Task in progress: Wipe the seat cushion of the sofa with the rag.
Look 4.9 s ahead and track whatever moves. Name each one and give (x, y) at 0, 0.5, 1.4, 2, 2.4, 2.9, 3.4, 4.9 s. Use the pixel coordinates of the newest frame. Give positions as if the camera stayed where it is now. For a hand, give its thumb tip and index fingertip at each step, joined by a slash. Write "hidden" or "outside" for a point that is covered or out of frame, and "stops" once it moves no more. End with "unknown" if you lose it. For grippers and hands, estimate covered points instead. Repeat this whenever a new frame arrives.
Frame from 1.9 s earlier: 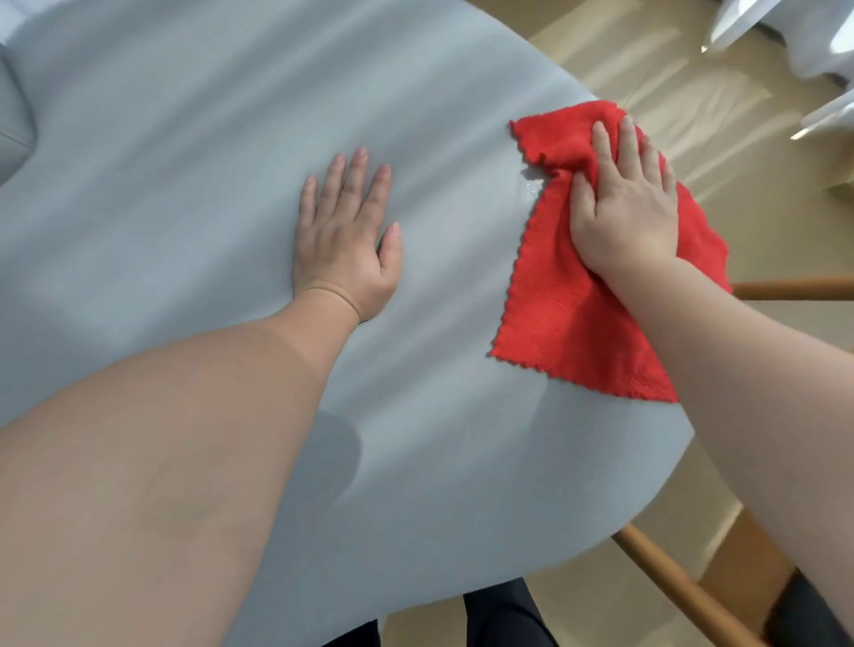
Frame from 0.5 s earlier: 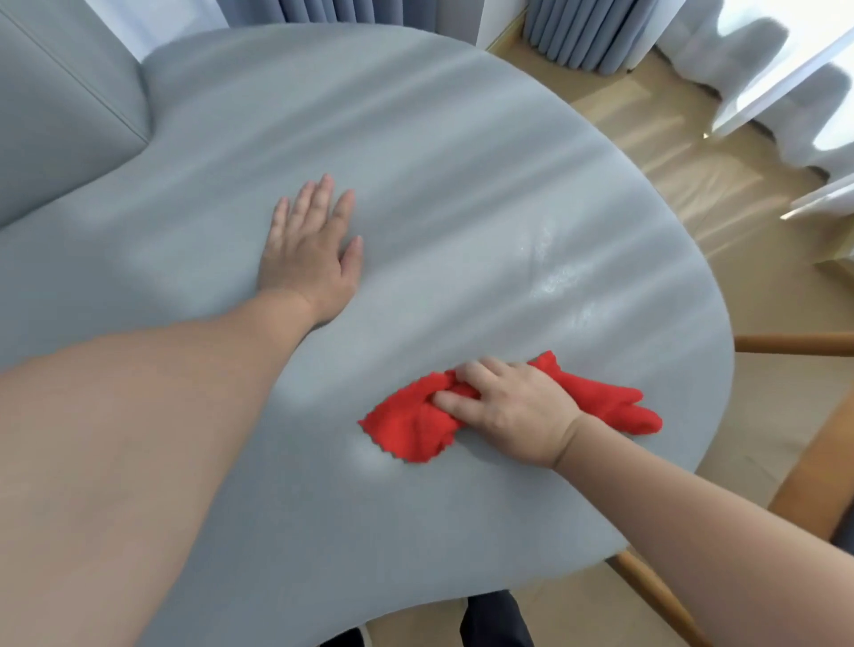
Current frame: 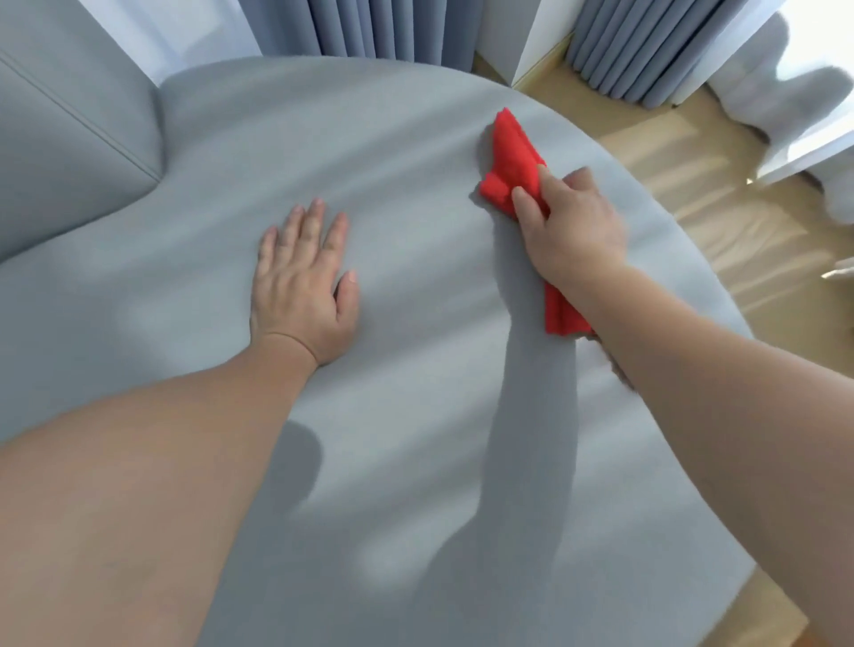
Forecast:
red rag: (523, 184) (572, 219) (632, 253) (505, 354) (459, 343) (465, 204) (460, 248) (345, 136)
left hand: (347, 275)/(336, 220) (349, 272)/(336, 218) (489, 164)/(587, 133) (398, 299)/(479, 253) (333, 255)/(325, 199) (332, 267)/(326, 215) (333, 261)/(326, 208) (227, 306)/(221, 254)
right hand: (521, 193)/(540, 172) (570, 323)/(565, 269) (767, 216)/(691, 142) (606, 402)/(550, 354) (465, 382)/(448, 336) (456, 165)/(475, 108) (466, 290)/(453, 258) (377, 152)/(345, 127)

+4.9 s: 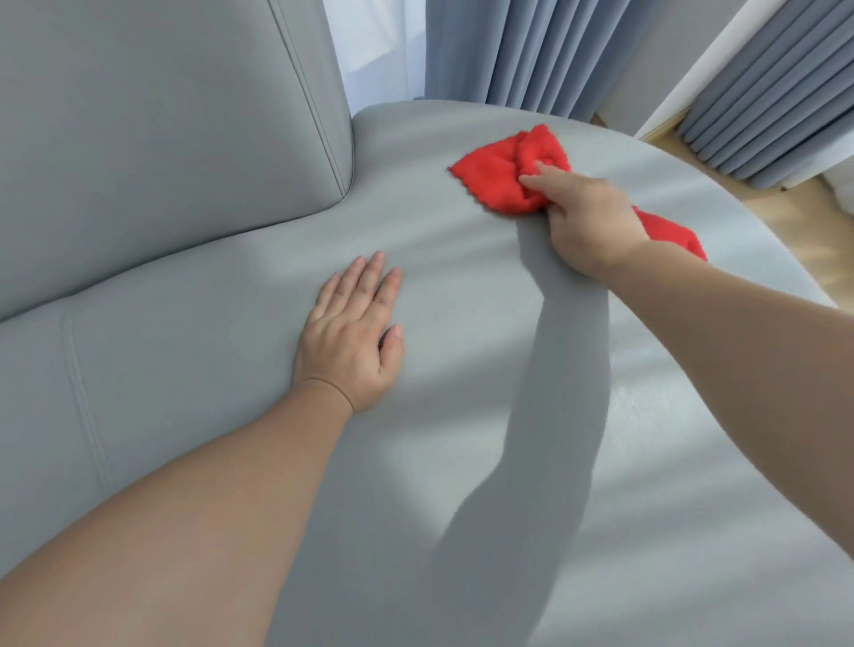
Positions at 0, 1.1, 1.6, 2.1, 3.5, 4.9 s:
red rag: (527, 184) (406, 199) (387, 232) (483, 466) outside (304, 513)
left hand: (394, 325)/(390, 274) (300, 380)/(302, 325) (295, 374)/(298, 320) (308, 411)/(293, 348) outside (69, 584)/(53, 512)
right hand: (557, 204)/(527, 176) (434, 216)/(414, 178) (379, 258)/(367, 235) (406, 498)/(393, 470) outside (248, 435)/(254, 371)

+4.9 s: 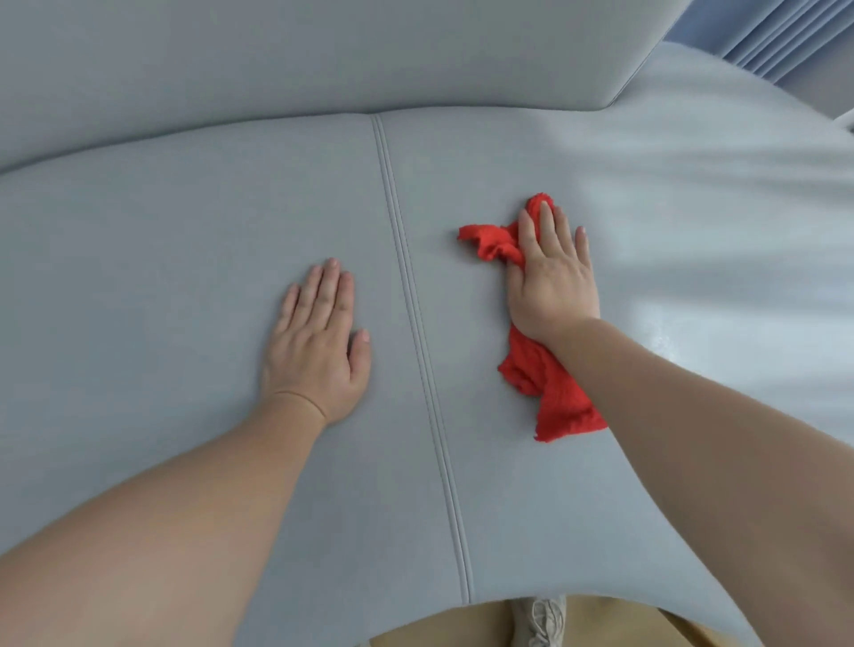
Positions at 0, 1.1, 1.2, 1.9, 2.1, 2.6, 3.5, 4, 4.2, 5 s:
red rag: (534, 340) (473, 238) (464, 255) (468, 256) (461, 244) (401, 168) (423, 602) (363, 512) (369, 500) (252, 433)
left hand: (361, 332)/(339, 278) (359, 331)/(337, 280) (359, 330)/(337, 280) (363, 331)/(340, 281) (367, 331)/(344, 280) (355, 332)/(337, 281) (301, 440)/(285, 381) (310, 525)/(307, 460) (299, 505)/(322, 462) outside
right hand: (511, 262)/(526, 212) (474, 242)/(468, 196) (466, 265)/(457, 216) (463, 287)/(458, 236) (460, 263)/(450, 217) (401, 173)/(391, 140) (436, 631)/(411, 588) (370, 551)/(400, 481) (418, 496)/(380, 487) (411, 414)/(330, 400)

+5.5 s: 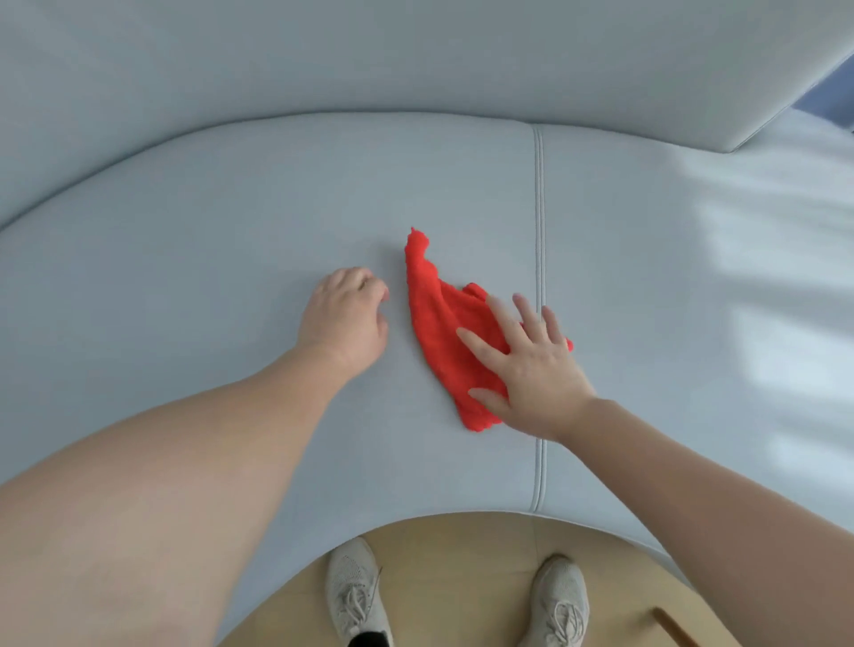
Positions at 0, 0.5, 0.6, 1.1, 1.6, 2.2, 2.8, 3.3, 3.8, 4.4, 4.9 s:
red rag: (458, 336) (450, 248) (451, 206) (452, 134) (437, 241) (414, 429) (360, 341) (370, 133) (329, 166) (297, 268) (288, 447)
left hand: (372, 315)/(378, 300) (380, 293)/(369, 252) (379, 290)/(368, 248) (376, 292)/(364, 253) (359, 284)/(339, 244) (304, 341)/(277, 296) (270, 313)/(245, 273) (273, 316)/(250, 277) (269, 316)/(247, 279) (166, 387)/(144, 349) (170, 391)/(152, 351)
right hand: (477, 398)/(465, 346) (463, 275)/(461, 247) (462, 222)/(458, 199) (469, 146)/(459, 140) (458, 273)/(448, 258) (436, 464)/(424, 447) (384, 371)/(376, 338) (378, 150)/(386, 138) (338, 181)/(333, 172) (308, 289)/(302, 273) (296, 485)/(300, 467)

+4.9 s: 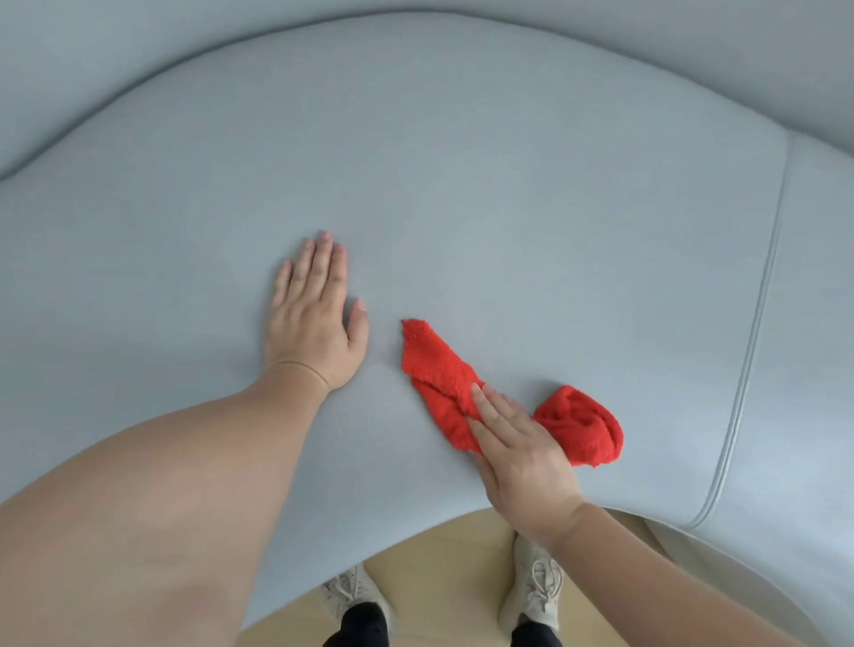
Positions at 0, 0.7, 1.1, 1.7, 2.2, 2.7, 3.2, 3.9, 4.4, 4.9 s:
red rag: (464, 400) (442, 335) (443, 115) (394, 90) (403, 286) (350, 447) (307, 366) (246, 103) (230, 98) (257, 263)
left hand: (356, 305)/(334, 253) (349, 303)/(334, 254) (347, 303)/(335, 255) (343, 300)/(331, 251) (333, 296)/(318, 245) (228, 385)/(191, 332) (162, 343)/(118, 290) stops
right hand: (476, 443)/(469, 423) (454, 359)/(458, 323) (449, 150)/(456, 112) (401, 105)/(389, 81) (414, 308)/(404, 282) (378, 489)/(357, 451) (319, 375)/(315, 344) (252, 106)/(253, 80) (238, 101)/(249, 101) (274, 274)/(263, 253)

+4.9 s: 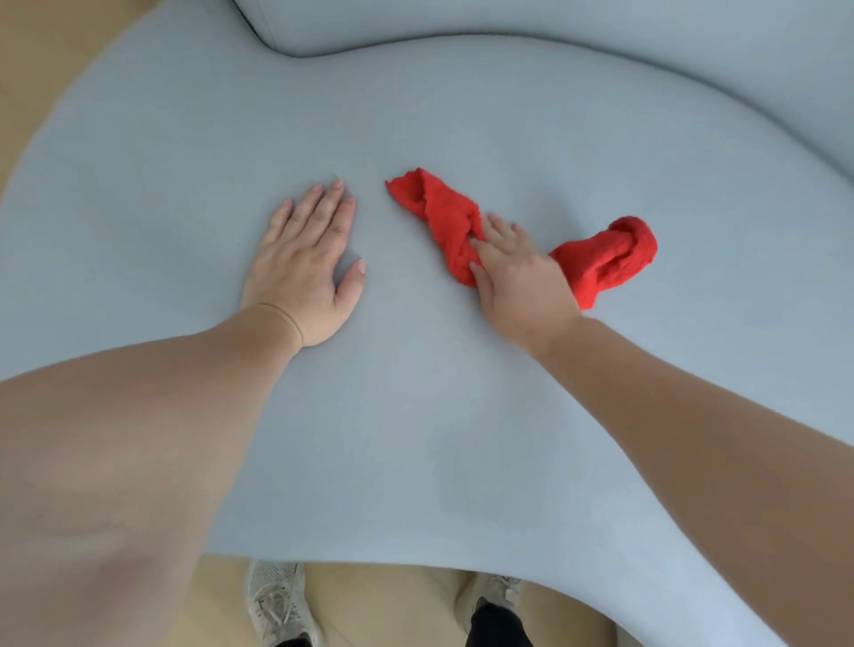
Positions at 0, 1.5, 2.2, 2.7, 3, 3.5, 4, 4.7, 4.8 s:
red rag: (470, 240) (398, 449) (318, 255) (376, 79) (345, 126) (350, 413) (274, 432) (203, 104) (219, 61)
left hand: (358, 260)/(342, 197) (161, 303)/(144, 243) (163, 305)/(146, 249) (165, 304)/(149, 247) (166, 305)/(149, 250) (158, 304)/(153, 248) (57, 262)/(47, 206) (61, 258)/(61, 207) (57, 257)/(55, 206)
right hand: (482, 258)/(477, 234) (342, 499)/(297, 486) (343, 293)/(318, 268) (388, 89)/(376, 65) (359, 154)/(342, 124) (284, 470)/(249, 441) (193, 474)/(173, 455) (219, 132)/(202, 109) (230, 75)/(215, 50)

